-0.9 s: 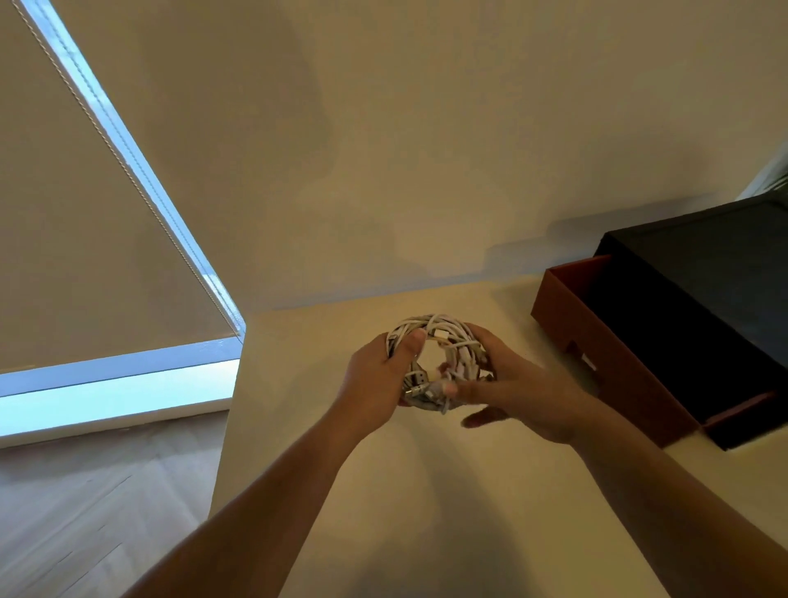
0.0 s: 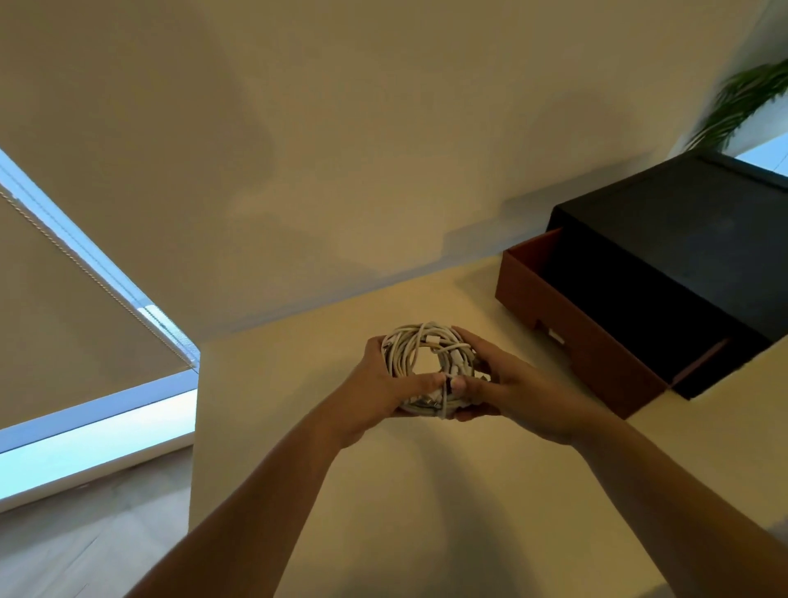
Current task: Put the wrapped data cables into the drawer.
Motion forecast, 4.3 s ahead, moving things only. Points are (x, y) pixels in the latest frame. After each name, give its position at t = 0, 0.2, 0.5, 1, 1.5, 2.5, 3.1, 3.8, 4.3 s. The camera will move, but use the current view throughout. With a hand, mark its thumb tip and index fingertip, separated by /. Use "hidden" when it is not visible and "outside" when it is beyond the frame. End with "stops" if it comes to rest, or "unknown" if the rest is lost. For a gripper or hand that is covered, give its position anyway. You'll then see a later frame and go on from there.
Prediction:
coiled white data cables: (430, 367) (475, 348) (560, 295) (603, 282) (592, 299) (617, 291) (617, 291) hidden hidden
reddish-brown drawer: (586, 327) (586, 327) (586, 327) (586, 327) (586, 327) (586, 327) (583, 316) (608, 303) (613, 296)
left hand: (443, 373)/(409, 336) (487, 352)/(447, 317) (552, 291)/(533, 286) (582, 266)/(577, 273) (554, 284)/(570, 282) (566, 279)/(543, 250) (602, 316)/(562, 289) (626, 298)/(600, 271) (639, 295)/(623, 265)
right hand: (449, 380)/(437, 327) (495, 359)/(479, 314) (591, 293)/(578, 270) (609, 286)/(610, 275) (590, 310)/(587, 303) (613, 327)/(599, 288) (634, 351)/(625, 315) (679, 315)/(670, 280) (684, 345)/(670, 294)

